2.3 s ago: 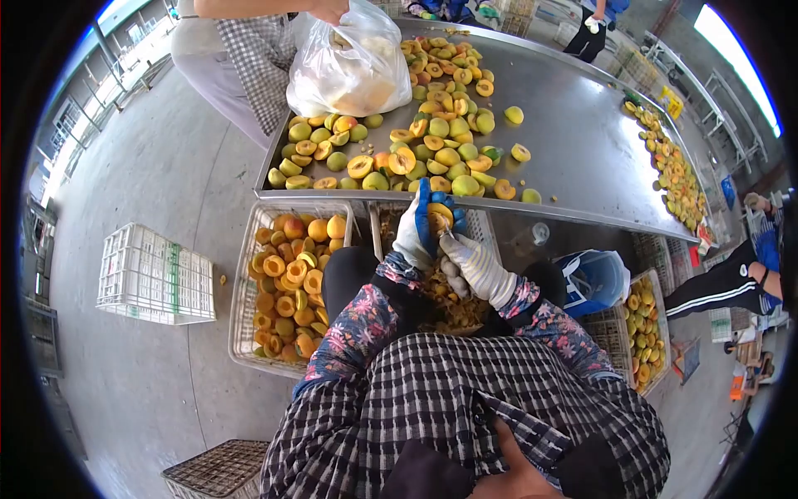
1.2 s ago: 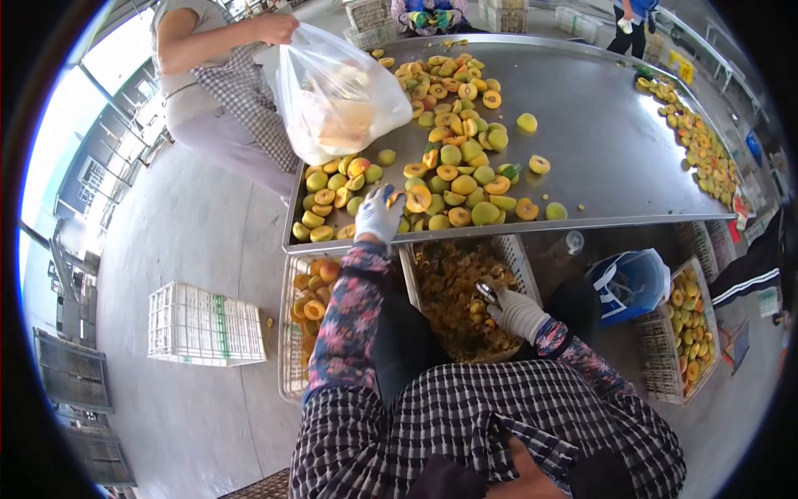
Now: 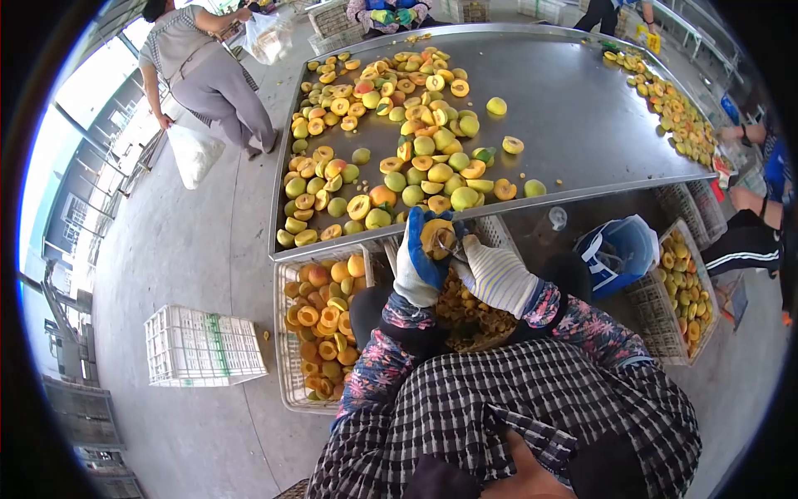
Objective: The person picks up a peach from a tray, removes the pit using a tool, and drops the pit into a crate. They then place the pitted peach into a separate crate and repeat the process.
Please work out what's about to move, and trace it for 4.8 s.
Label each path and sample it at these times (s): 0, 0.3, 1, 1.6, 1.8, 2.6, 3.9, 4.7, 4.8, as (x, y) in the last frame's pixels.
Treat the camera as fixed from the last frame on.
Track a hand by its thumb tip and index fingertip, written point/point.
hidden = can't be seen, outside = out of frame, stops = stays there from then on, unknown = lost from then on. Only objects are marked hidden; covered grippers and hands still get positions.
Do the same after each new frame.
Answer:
metal pitting tool: (451, 246) (454, 249) (454, 255) (452, 261) (454, 266) (467, 268) (469, 293) (472, 228) (463, 225)
yellow peach half: (436, 237) (442, 241) (440, 242) (447, 243) (450, 247) (432, 252) hidden hidden hidden
orange peach half: (383, 197) (383, 197) (383, 197) (383, 197) (383, 197) (383, 197) (383, 197) (423, 207) (429, 220)
left hand: (441, 231)/(436, 213) (421, 219)/(441, 218) (436, 234)/(436, 219) (430, 216)/(454, 228) (431, 216)/(450, 225) (423, 222)/(436, 227) (381, 187)/(373, 177) (398, 192)/(418, 183) (401, 202)/(427, 194)
right hand: (458, 265)/(467, 249) (464, 268)/(468, 249) (454, 274)/(451, 247) (452, 279)/(451, 262) (454, 283)/(453, 266) (481, 268)/(478, 293) (474, 308)/(471, 284) (473, 251)/(478, 229) (467, 249)/(474, 225)

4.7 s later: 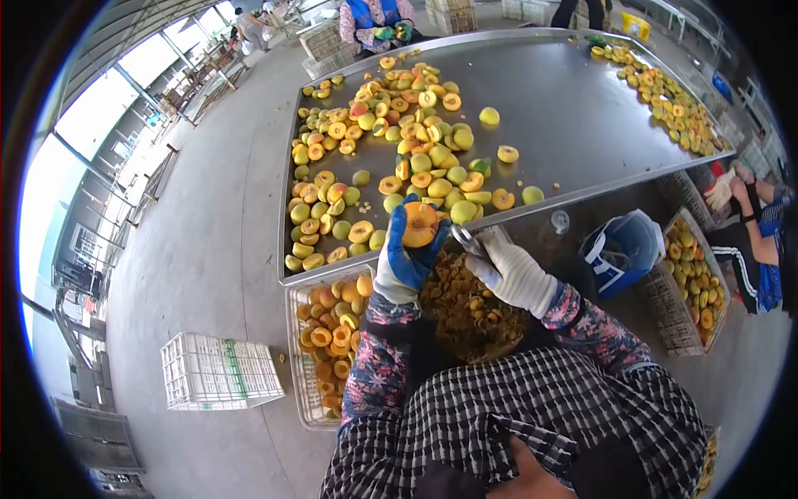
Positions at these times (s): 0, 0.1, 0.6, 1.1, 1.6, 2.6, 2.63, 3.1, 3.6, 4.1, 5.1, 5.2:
metal pitting tool: (468, 241) (459, 238) (452, 257) (462, 260) (480, 260) (509, 277) (509, 277) (493, 276) (473, 275) (460, 246) (448, 270) (447, 273)
orange peach half: (419, 225) (427, 237) (440, 251) (449, 253) (468, 249) hidden hidden hidden hidden hidden hidden hidden
yellow peach half: (362, 232) (362, 232) (362, 232) (362, 232) (362, 232) (362, 232) (362, 232) (362, 231) (363, 228) (436, 242) (432, 260) (434, 264)
left hand: (394, 213)/(413, 202) (398, 221)/(423, 211) (418, 232)/(435, 221) (448, 243)/(451, 230) (452, 227)/(465, 225) (337, 293)/(319, 283) (335, 285)/(317, 276) (368, 226)/(344, 220) (341, 218)/(356, 203) (421, 230)/(427, 211) (391, 250)/(426, 231) (397, 242)/(435, 235)
right hand: (470, 263)/(474, 241) (465, 261)/(470, 238) (463, 282)/(469, 259) (466, 272)/(468, 291) (483, 268)/(483, 291) (517, 287)/(527, 278) (514, 289)/(523, 279) (502, 304)/(508, 292) (476, 300)/(479, 286) (470, 273)/(476, 252) (452, 287)/(453, 272) (457, 294)/(458, 277)

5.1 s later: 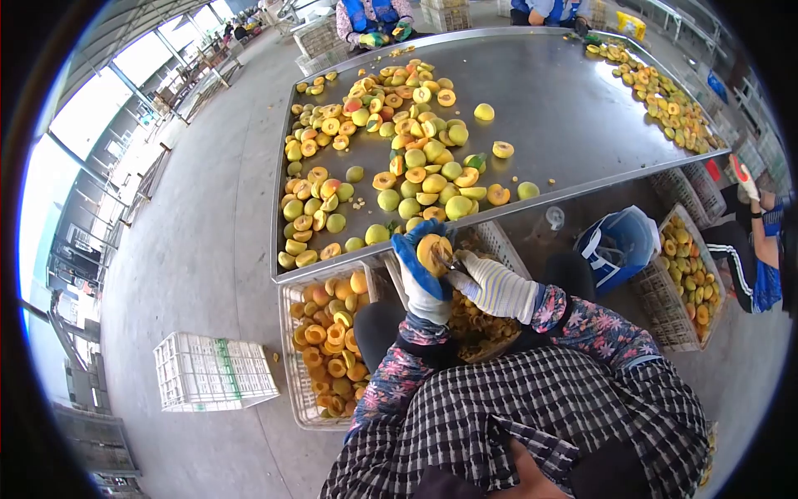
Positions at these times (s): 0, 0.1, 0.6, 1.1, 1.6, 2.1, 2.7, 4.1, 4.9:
metal pitting tool: (448, 262) (447, 266) (455, 267) (453, 274) (466, 267) (497, 241) (524, 316) (516, 150) (516, 157)
yellow peach half: (433, 253) (435, 257) (442, 256) (447, 261) (458, 253) hidden hidden hidden hidden
bunch of peach halves: (424, 143) (424, 143) (424, 143) (424, 143) (424, 143) (424, 143) (424, 143) (390, 201) (427, 152)
left hand: (393, 243)/(427, 225) (399, 235)/(435, 228) (435, 235)/(442, 226) (436, 232)/(456, 240) (437, 221)/(457, 225) (394, 258)/(388, 256) (308, 314)/(303, 311) (398, 177)/(409, 175) (439, 124)/(430, 124)
right hand: (452, 279)/(453, 264) (456, 285)/(457, 269) (460, 284)/(460, 269) (458, 285)/(453, 280) (474, 276)/(472, 297) (508, 272)/(502, 248) (681, 263)/(647, 239) (515, 157)/(512, 162) (513, 166)/(511, 164)

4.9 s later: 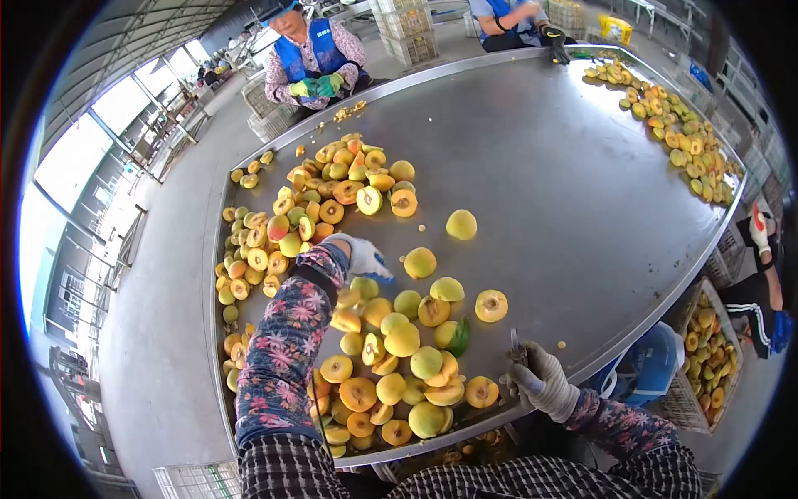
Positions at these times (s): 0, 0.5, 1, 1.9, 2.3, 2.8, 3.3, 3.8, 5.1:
metal pitting tool: (516, 346) (517, 338) (524, 328) outside outside outside outside outside outside
yellow peach half: hidden hidden (346, 324) outside outside outside outside outside outside
bunch of peach halves: (380, 322) (426, 342) (347, 369) stops
left hand: (393, 275)/(381, 266) (465, 267)/(469, 240) (339, 319)/(338, 289) outside outside outside outside outside/(395, 496) outside/(423, 487)
right hand: (512, 370)/(508, 355) (513, 360)/(509, 351) (518, 347)/(516, 338) outside outside outside outside outside outside

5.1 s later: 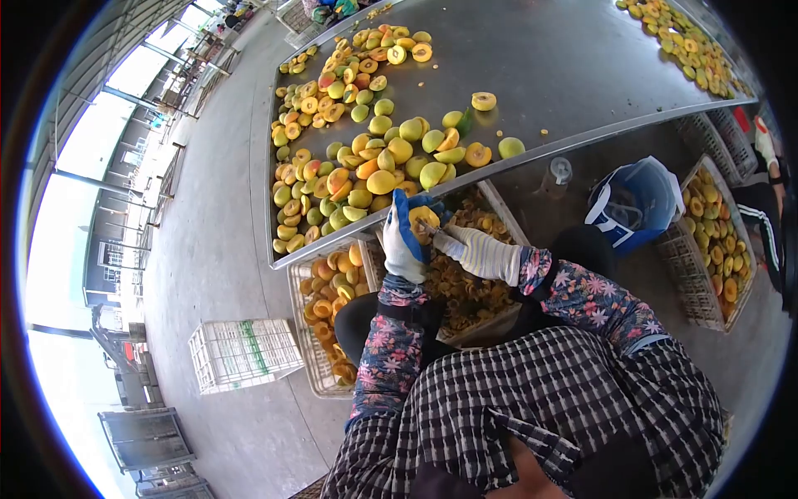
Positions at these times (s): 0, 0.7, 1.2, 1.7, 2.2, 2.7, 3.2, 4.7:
metal pitting tool: (430, 228) (431, 236) (436, 239) (442, 242) (435, 234) (434, 242) (457, 267) (436, 233)
left hand: (396, 199)/(421, 198) (407, 199)/(431, 207) (399, 198)/(428, 206) (415, 195)/(433, 201) (410, 192)/(436, 200) (403, 194)/(423, 195) (324, 217)/(308, 209) (402, 205)/(422, 196)
right hand: (435, 239)/(429, 235) (432, 242)/(434, 261) (435, 248)/(438, 241) (440, 255)/(440, 251) (440, 235)/(444, 259) (444, 229)/(442, 265) (464, 278)/(464, 260) (443, 254)/(448, 235)

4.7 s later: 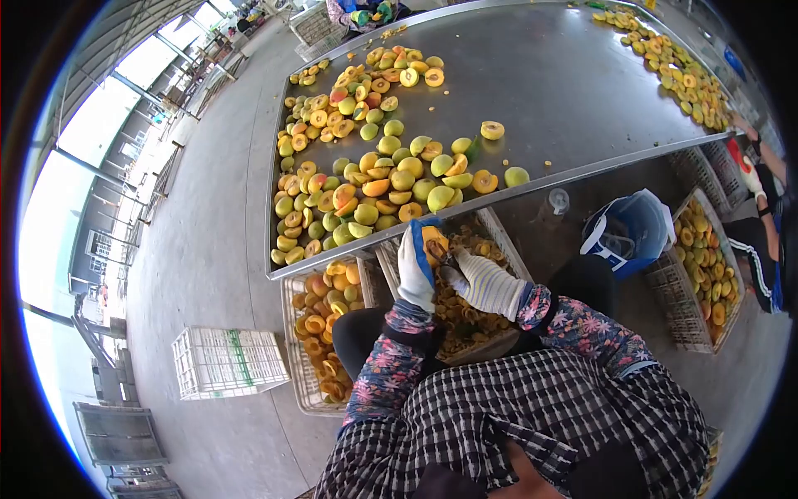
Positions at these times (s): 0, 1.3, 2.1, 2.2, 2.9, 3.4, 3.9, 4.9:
metal pitting tool: (443, 256) (457, 288) (461, 289) (461, 289) (451, 235) (470, 213) (458, 230) (456, 244)
yellow peach half: hidden hidden hidden (443, 189) (439, 227) (453, 236) (442, 227) (445, 235)
left hand: (412, 227)/(431, 219) (414, 237)/(409, 234) (429, 188)/(419, 180) (450, 187)/(435, 176) (457, 233)/(442, 200) (439, 225)/(460, 207) (415, 210)/(436, 196) (439, 224)/(448, 212)
right hand: (449, 276)/(454, 258) (463, 299)/(464, 286) (471, 301)/(482, 294) (470, 301)/(481, 297) (458, 257)/(468, 241) (466, 236)/(470, 217) (461, 251)/(473, 234) (461, 259)/(465, 245)

